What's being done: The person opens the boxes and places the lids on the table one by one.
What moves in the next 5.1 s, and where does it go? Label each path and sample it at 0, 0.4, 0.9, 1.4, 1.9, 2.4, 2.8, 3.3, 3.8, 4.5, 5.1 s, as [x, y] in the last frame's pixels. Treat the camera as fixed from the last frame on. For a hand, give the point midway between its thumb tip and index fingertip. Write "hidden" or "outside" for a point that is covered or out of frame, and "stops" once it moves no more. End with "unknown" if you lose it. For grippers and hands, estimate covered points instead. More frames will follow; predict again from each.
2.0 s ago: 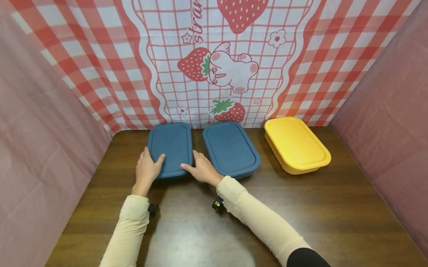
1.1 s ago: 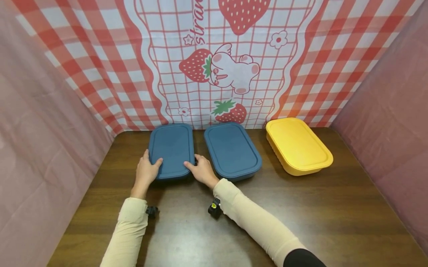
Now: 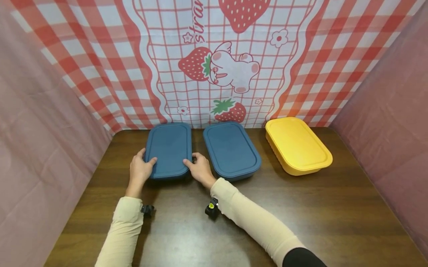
left hand: [154, 152] [153, 151] [151, 149] [148, 148] [148, 149] [148, 149] [148, 149] [147, 149] [148, 149] [159, 152] [169, 166]
right hand: [192, 157] [190, 157] [188, 157] [184, 156] stops

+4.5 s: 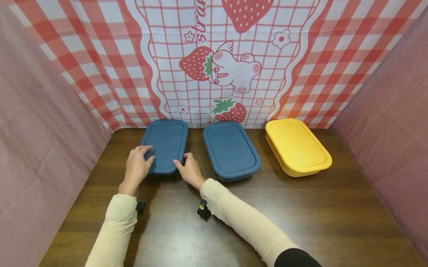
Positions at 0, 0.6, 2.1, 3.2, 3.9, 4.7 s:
left hand: [158, 151] [168, 166] [168, 171] [171, 172] [173, 171] [172, 162]

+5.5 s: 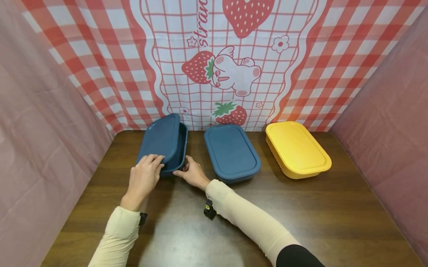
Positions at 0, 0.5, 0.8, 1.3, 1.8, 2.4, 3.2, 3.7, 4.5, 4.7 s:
blue plastic lid: [159, 140] [159, 139] [158, 138] [157, 135] [155, 134] [152, 133] [142, 134] [138, 134] stops
left hand: [169, 160] [166, 158] [164, 157] [160, 156] [156, 155] [148, 154] [138, 154] [134, 153] [130, 154] [129, 154]

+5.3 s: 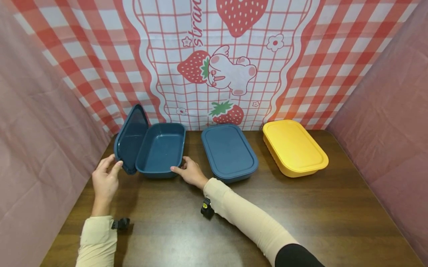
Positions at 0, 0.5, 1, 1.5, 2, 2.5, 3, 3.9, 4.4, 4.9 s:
blue plastic lid: [132, 139] [132, 141] [133, 144] [133, 144] [133, 143] [133, 144] [131, 144] [125, 147] [123, 148] [120, 149]
left hand: [125, 157] [126, 159] [126, 161] [128, 162] [127, 161] [125, 160] [119, 159] [111, 162] [109, 164] [106, 166]

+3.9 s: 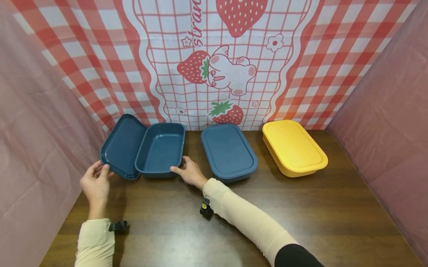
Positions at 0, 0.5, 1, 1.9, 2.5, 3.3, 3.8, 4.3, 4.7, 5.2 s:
blue plastic lid: [124, 147] [122, 148] [120, 149] [118, 152] [120, 154] stops
left hand: [111, 162] [108, 164] [106, 167] [100, 172] [102, 175] [106, 179] [105, 179] [105, 179] [103, 177] [109, 167]

